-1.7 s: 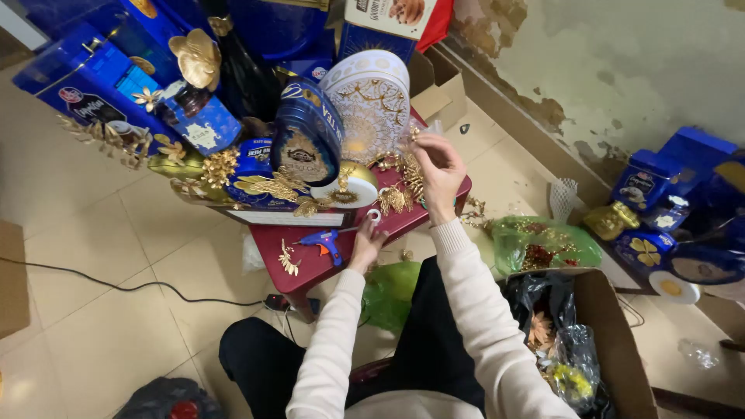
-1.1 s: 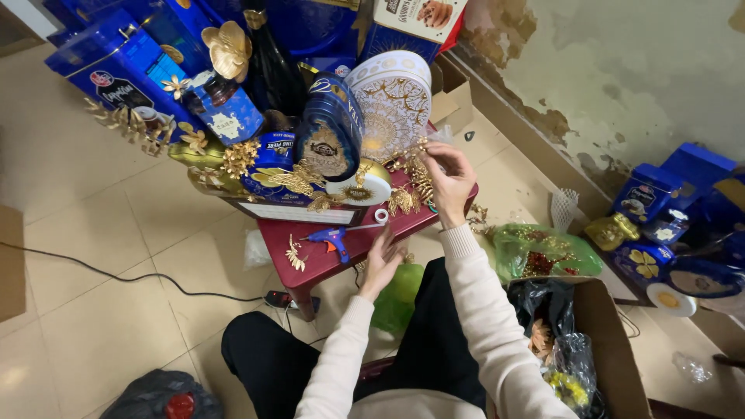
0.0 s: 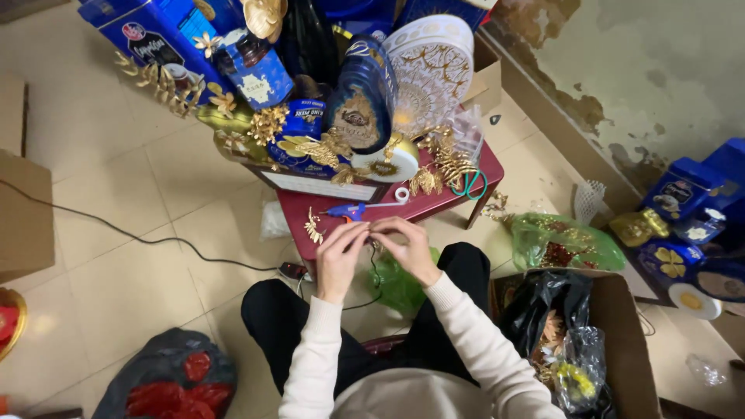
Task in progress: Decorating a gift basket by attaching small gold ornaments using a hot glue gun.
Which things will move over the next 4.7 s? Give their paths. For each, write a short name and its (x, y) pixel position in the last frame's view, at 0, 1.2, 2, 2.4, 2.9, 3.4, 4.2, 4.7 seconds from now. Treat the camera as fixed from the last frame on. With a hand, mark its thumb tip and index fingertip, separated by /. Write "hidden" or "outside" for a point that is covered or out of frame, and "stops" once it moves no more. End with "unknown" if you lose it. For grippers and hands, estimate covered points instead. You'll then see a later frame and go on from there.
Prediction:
blue hot glue gun: (348, 212) (495, 176) (485, 149) (486, 148) (482, 150) (479, 151) (433, 217) (341, 217)
small gold berry sprig: (370, 230) (351, 251) (378, 250) (379, 247) (379, 248) (378, 248) (377, 247) (363, 231)
left hand: (368, 233)/(370, 225) (346, 265)/(341, 256) (369, 263)/(366, 254) (368, 263)/(364, 254) (367, 265)/(363, 255) (366, 267)/(362, 257) (364, 264)/(359, 254) (361, 239)/(358, 235)
right hand: (370, 236)/(372, 230) (476, 194)/(473, 193) (468, 164)/(462, 167) (467, 163)/(462, 173) (465, 166)/(459, 173) (462, 168)/(457, 180) (434, 221)/(415, 232) (362, 231)/(359, 225)

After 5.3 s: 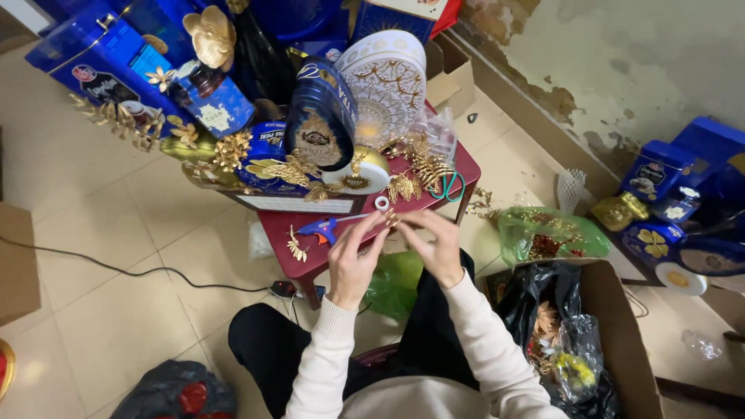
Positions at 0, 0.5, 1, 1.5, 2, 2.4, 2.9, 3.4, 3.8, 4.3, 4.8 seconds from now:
small gold berry sprig: (390, 218) (417, 126) (414, 128) (406, 130) (405, 127) (406, 128) (405, 123) (405, 123) (404, 123) (399, 106) (399, 106)
left hand: (389, 228)/(382, 210) (371, 258)/(362, 242) (371, 260)/(362, 245) (369, 260)/(362, 245) (368, 262)/(361, 246) (368, 262)/(361, 246) (371, 263)/(363, 246) (371, 263)/(364, 247) (370, 263)/(362, 247) (366, 268)/(362, 253) (280, 232)/(265, 222)
right hand: (397, 226)/(396, 217) (419, 134)/(424, 126) (420, 131)/(427, 124) (412, 133)/(417, 127) (412, 132)/(414, 124) (415, 130)/(420, 122) (413, 127)/(416, 113) (410, 125)/(415, 112) (410, 125)/(412, 119) (451, 162)/(442, 154) (370, 214)/(378, 190)

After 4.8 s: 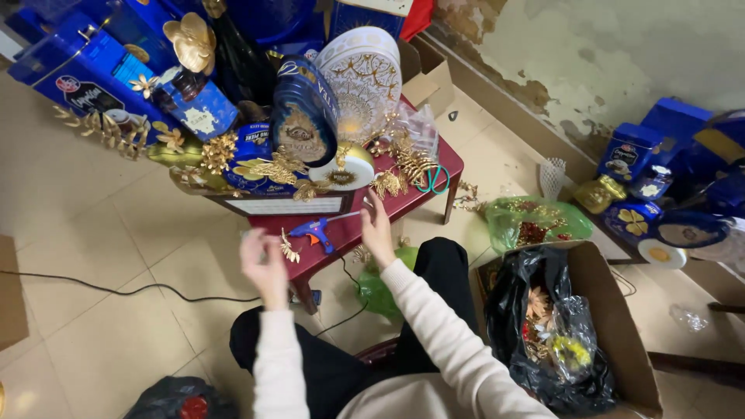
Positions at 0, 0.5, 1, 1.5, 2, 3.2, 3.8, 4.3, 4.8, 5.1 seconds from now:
small gold flower ornament: hidden hidden hidden (398, 138) (395, 134) (369, 172) (375, 130) (375, 130) (337, 35) (325, 26)
left hand: (276, 236)/(260, 227) (228, 218)/(208, 200) (237, 221)/(209, 199) (243, 237)/(208, 222) (314, 224)/(310, 231) (336, 236)/(331, 236) (329, 269)/(324, 266) (325, 271)/(319, 268) (311, 270)/(307, 267) (306, 271)/(302, 267)
right hand: (363, 213)/(370, 190) (344, 221)/(363, 191) (350, 194)/(359, 166) (396, 185)/(390, 166) (391, 158)/(381, 148) (380, 169)/(381, 164) (381, 134)/(385, 128) (380, 134)/(384, 130) (352, 43)/(346, 31) (336, 37)/(339, 33)

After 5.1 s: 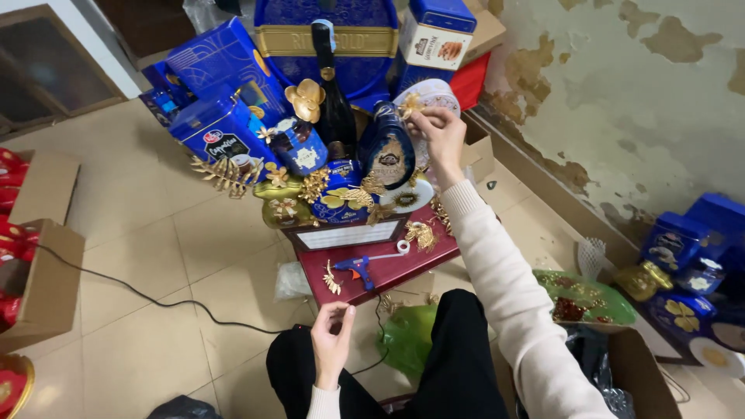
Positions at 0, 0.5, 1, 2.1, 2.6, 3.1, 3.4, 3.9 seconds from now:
blue hot glue gun: (355, 268) (355, 268) (355, 268) (355, 268) (357, 259) (390, 255) (423, 246) (453, 125)
small gold flower ornament: (411, 107) (404, 102) (401, 101) (357, 306) (345, 312) stops
left hand: (353, 312)/(349, 308) (357, 312)/(355, 309) (355, 314)/(352, 311) (351, 318)/(348, 311) (341, 324)/(338, 317) stops
right hand: (415, 115)/(418, 113) (409, 113)/(417, 113) (406, 112)/(413, 114) (378, 285)/(382, 289) (361, 275)/(371, 272) (381, 269)/(389, 256) (422, 260)/(415, 264) (444, 138)/(440, 147)

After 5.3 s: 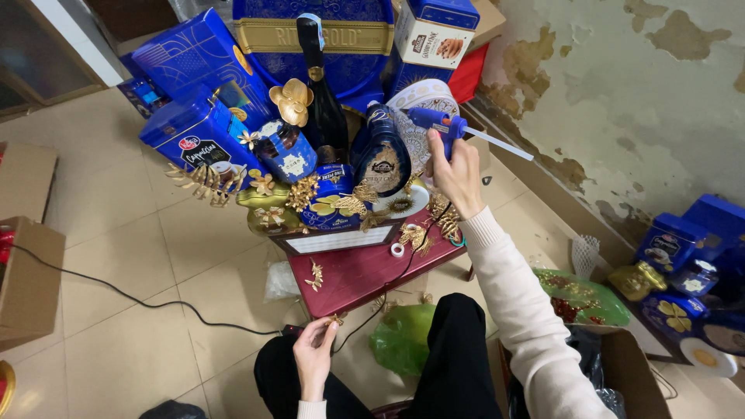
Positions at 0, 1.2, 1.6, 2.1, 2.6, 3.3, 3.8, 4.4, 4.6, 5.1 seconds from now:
blue hot glue gun: (440, 125) (455, 118) (376, 275) (360, 265) stops
small gold flower ornament: (336, 318) (340, 320) (331, 309) (377, 218) (404, 106) (401, 104) (401, 102) (406, 110) stops
left hand: (334, 327)/(332, 320) (336, 329)/(334, 322) (328, 317)/(324, 306) (373, 224)/(368, 220) (396, 106)/(396, 97) (394, 101)/(389, 82) (389, 103)/(387, 87) (374, 128)/(370, 120) (376, 243)/(373, 250) (379, 301)/(374, 294)
right hand: (432, 135)/(430, 158) (441, 129)/(442, 122) (379, 272)/(369, 287) (412, 236)/(407, 237) (448, 158)/(439, 167) (409, 124)/(402, 114) (409, 124)/(404, 116) (438, 161)/(450, 161) (401, 244)/(407, 243) (411, 291)/(413, 291)

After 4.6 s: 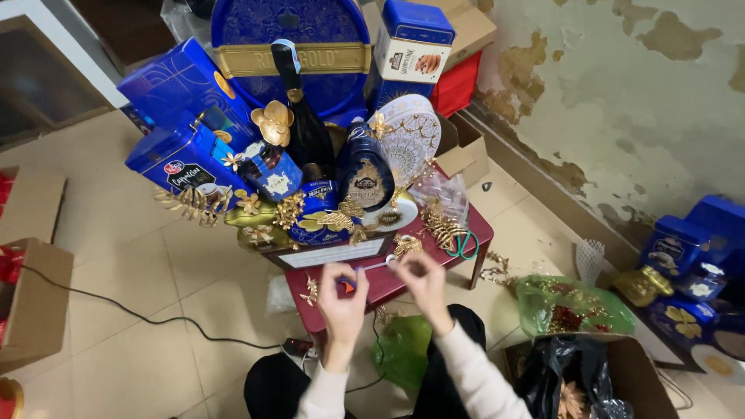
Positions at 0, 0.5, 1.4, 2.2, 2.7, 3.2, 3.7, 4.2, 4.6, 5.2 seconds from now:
gold fish-shaped ornament: (406, 246) (406, 246) (406, 246) (411, 284) (410, 257) (354, 96) (372, 88) (375, 89) stops
left hand: (361, 266)/(357, 274) (369, 323)/(364, 316) (398, 338)/(394, 328) (401, 300)/(387, 284) (398, 262)/(395, 254) (347, 106)/(341, 93) (358, 95)/(358, 100) (361, 96)/(359, 98) stops
right hand: (390, 264)/(395, 264) (401, 313)/(403, 312) (422, 268)/(433, 263) (415, 278)/(421, 272) (408, 236)/(411, 238) (381, 78)/(372, 79) (387, 67)/(389, 58) (390, 68)/(394, 61) (397, 67)/(398, 73) (396, 69)/(405, 64)

